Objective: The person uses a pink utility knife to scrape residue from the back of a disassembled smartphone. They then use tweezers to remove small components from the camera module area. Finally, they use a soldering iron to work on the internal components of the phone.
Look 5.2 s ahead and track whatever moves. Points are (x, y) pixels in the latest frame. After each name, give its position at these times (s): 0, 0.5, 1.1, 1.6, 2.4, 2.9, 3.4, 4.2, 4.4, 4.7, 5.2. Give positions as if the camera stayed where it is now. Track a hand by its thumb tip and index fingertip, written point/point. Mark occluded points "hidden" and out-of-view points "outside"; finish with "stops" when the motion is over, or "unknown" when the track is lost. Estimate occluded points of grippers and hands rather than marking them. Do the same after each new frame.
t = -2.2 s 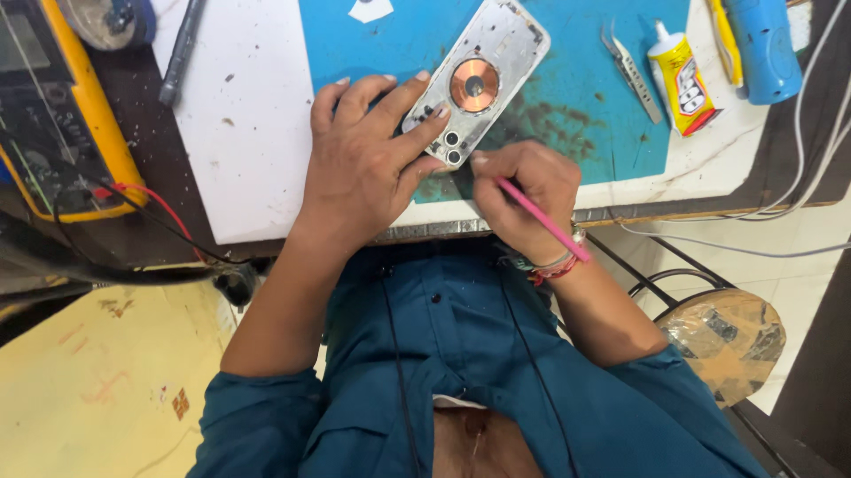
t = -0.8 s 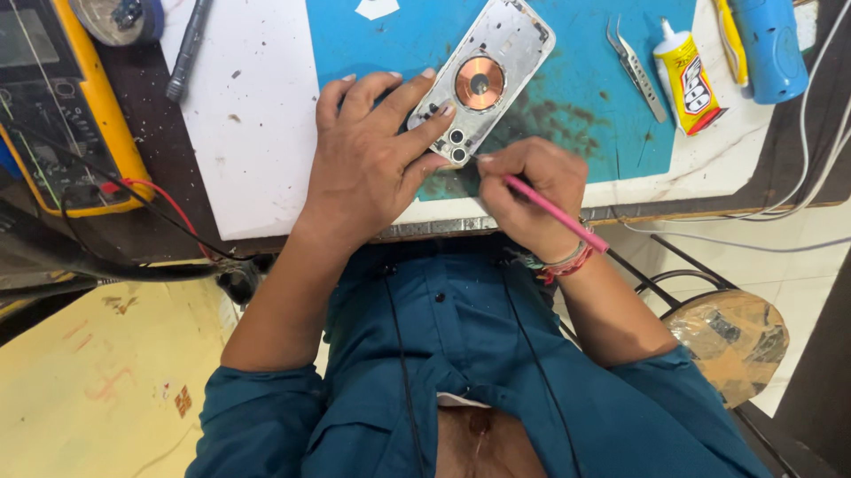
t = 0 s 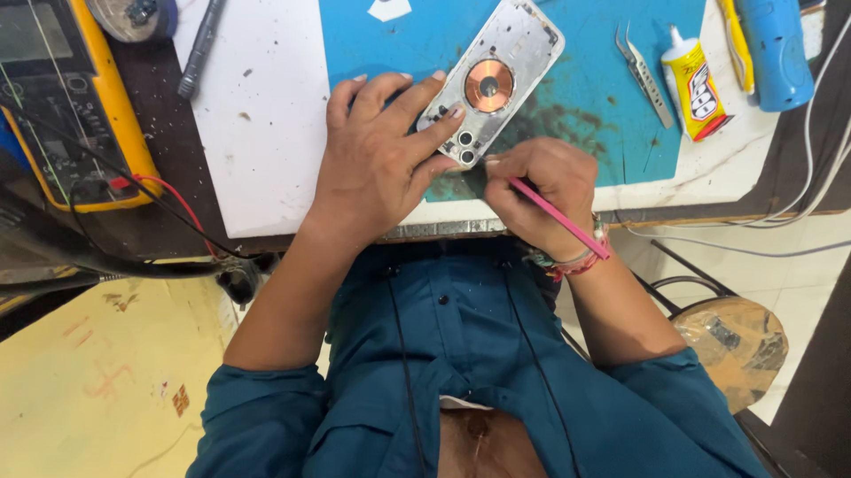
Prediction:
pink utility knife: (548, 208) (557, 199) (558, 200) (578, 176) (590, 159) (587, 158) (589, 157) (567, 181) (555, 199) stops
right hand: (499, 166)/(507, 165) (501, 161)/(507, 158) (503, 157)/(509, 156) (515, 143)/(523, 143) (516, 125)/(525, 129) (520, 124)/(529, 127) (516, 127)/(525, 128) (507, 150)/(511, 148) (497, 170)/(502, 169) stops

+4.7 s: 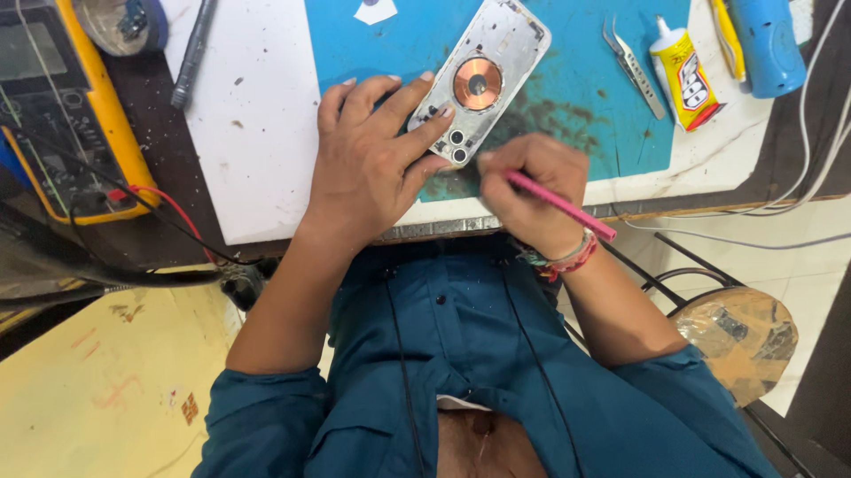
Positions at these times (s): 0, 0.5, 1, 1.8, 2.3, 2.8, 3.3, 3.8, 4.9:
pink utility knife: (548, 197) (548, 192) (544, 199) (541, 210) (537, 212) (539, 203) (536, 219) (537, 215) (544, 195)
right hand: (486, 169)/(491, 163) (489, 165)/(493, 159) (489, 167)/(492, 162) (485, 177)/(491, 175) (480, 180)/(484, 177) (491, 161)/(497, 161) (479, 184)/(485, 183) (483, 181)/(490, 179) (492, 160)/(495, 155)

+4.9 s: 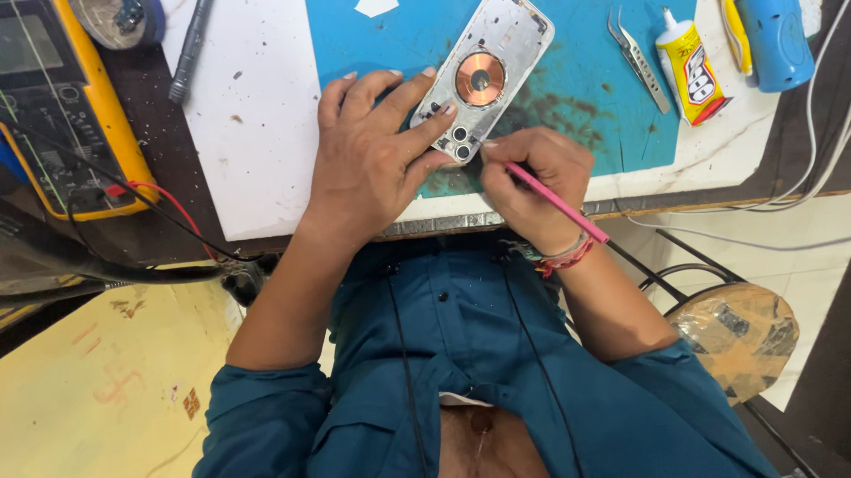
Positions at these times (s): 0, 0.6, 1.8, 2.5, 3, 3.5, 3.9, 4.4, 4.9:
pink utility knife: (547, 194) (554, 190) (548, 189) (549, 180) (551, 178) (549, 186) (549, 188) (554, 183) (588, 184)
left hand: (453, 159)/(451, 110) (454, 161)/(452, 112) (454, 161)/(455, 112) (457, 159)/(455, 111) (455, 159)/(454, 111) (455, 159)/(454, 111) (454, 161)/(453, 112) (457, 160)/(456, 111) (458, 176)/(448, 100)
right hand: (494, 159)/(497, 154) (492, 162)/(495, 157) (487, 162)/(489, 154) (493, 151)/(495, 145) (495, 152)/(498, 146) (495, 159)/(495, 151) (488, 161)/(487, 153) (496, 150)/(495, 142) (523, 149)/(531, 134)

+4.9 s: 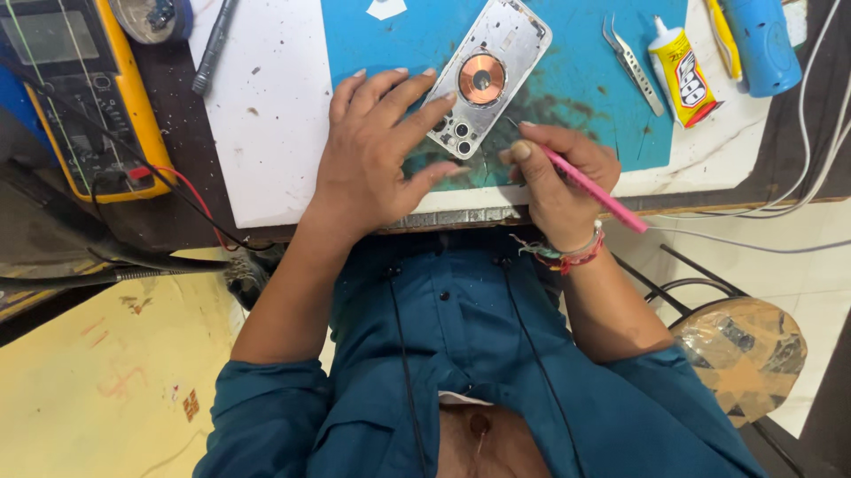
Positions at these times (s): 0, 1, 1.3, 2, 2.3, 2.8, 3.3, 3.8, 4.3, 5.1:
disassembled smartphone with copper coil: (483, 77) (485, 90) (484, 85) (488, 87) (487, 90) stops
left hand: (455, 169)/(446, 96) (451, 165)/(420, 75) (450, 158)/(419, 70) (450, 156)/(425, 78) (450, 157)/(425, 81) (450, 161)/(426, 86) stops
right hand: (518, 145)/(525, 130) (486, 148)/(480, 130) (481, 146)/(471, 124) (485, 146)/(470, 130) (486, 142)/(474, 125) (490, 148)/(471, 132) (489, 144)/(472, 128) (490, 148)/(469, 134) (499, 154)/(469, 139) (494, 156)/(467, 141)

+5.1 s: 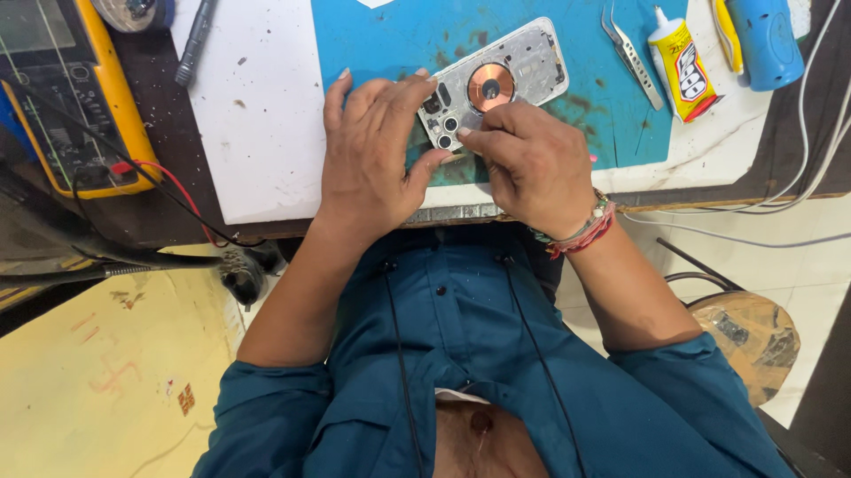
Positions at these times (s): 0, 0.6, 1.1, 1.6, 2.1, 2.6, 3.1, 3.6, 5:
disassembled smartphone with copper coil: (492, 86) (493, 84) (497, 82) (494, 86) (494, 85) (493, 82) (492, 76) (459, 67) (451, 62)
left hand: (449, 153)/(427, 82) (448, 152)/(428, 80) (451, 151)/(429, 79) (450, 154)/(427, 82) (452, 152)/(427, 84) (452, 152)/(425, 87) (467, 163)/(435, 95) (456, 160)/(429, 112) (453, 154)/(437, 109)
right hand: (494, 152)/(466, 136) (488, 147)/(466, 132) (479, 147)/(466, 128) (478, 151)/(472, 136) (477, 161)/(470, 144) (470, 165)/(464, 150) (498, 154)/(498, 140) (498, 116)/(500, 97) (494, 151)/(489, 146)

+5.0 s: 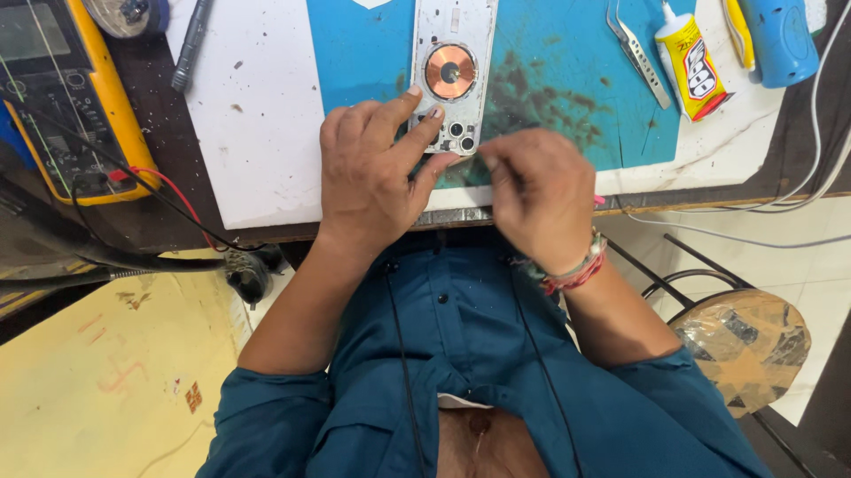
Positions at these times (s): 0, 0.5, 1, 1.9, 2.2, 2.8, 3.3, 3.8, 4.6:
curved metal tweezers: (640, 56) (640, 56) (640, 56) (640, 56) (671, 54) (535, 217) (537, 214) (555, 182) (527, 170)
left hand: (453, 159)/(436, 114) (453, 160)/(436, 115) (469, 225)/(465, 199) (404, 178)/(394, 163) (424, 175)/(427, 148) (444, 182)/(447, 160) (447, 181)/(449, 157) stops
right hand: (495, 157)/(489, 152) (497, 151)/(496, 147) (486, 213)/(502, 207) (633, 63)/(645, 36) (670, 42)/(667, 21) (505, 187)/(512, 170) (500, 193)/(510, 171) (505, 173)/(519, 148) (487, 153)/(487, 142)

